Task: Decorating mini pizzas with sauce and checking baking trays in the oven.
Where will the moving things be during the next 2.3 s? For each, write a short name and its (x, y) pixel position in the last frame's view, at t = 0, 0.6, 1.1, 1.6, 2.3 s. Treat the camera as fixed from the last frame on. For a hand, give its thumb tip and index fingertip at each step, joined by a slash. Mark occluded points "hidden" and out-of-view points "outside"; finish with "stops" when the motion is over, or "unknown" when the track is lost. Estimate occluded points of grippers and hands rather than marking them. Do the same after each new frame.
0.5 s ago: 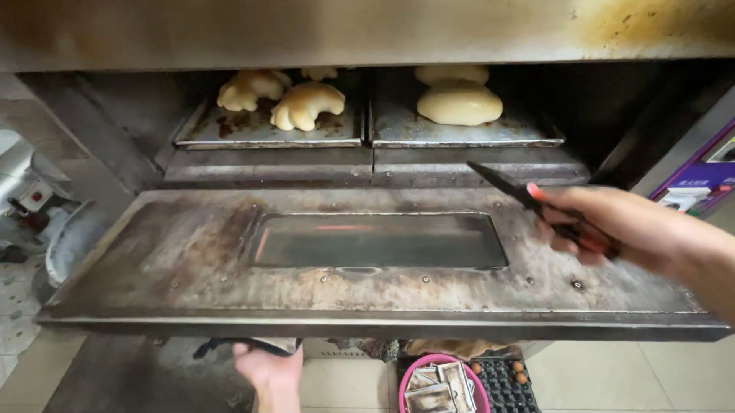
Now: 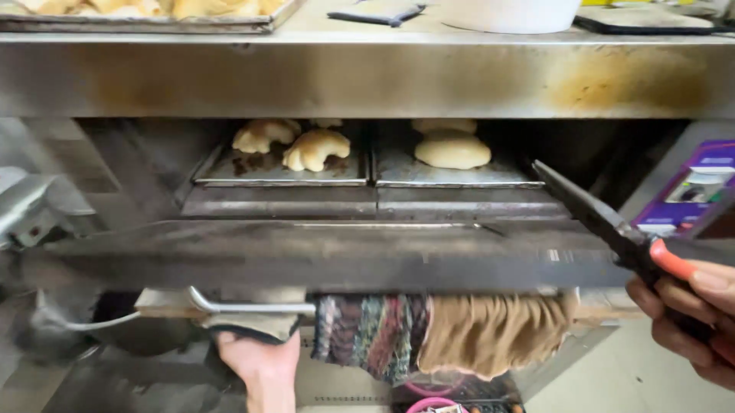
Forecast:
stainless steel oven door: (362, 264) (380, 197) stops
red-handled scissors: (643, 250) (628, 258) (593, 211) (562, 162) outside
beige pot holder with black trim: (253, 321) (262, 172) (253, 190) outside (356, 17)
left hand: (226, 310)/(242, 278) (238, 176)/(247, 154) (237, 202)/(247, 189) outside (238, 99)/(250, 46)
right hand: (685, 269)/(702, 318) (671, 280)/(656, 308) (630, 236)/(620, 255) (594, 187)/(595, 207) outside

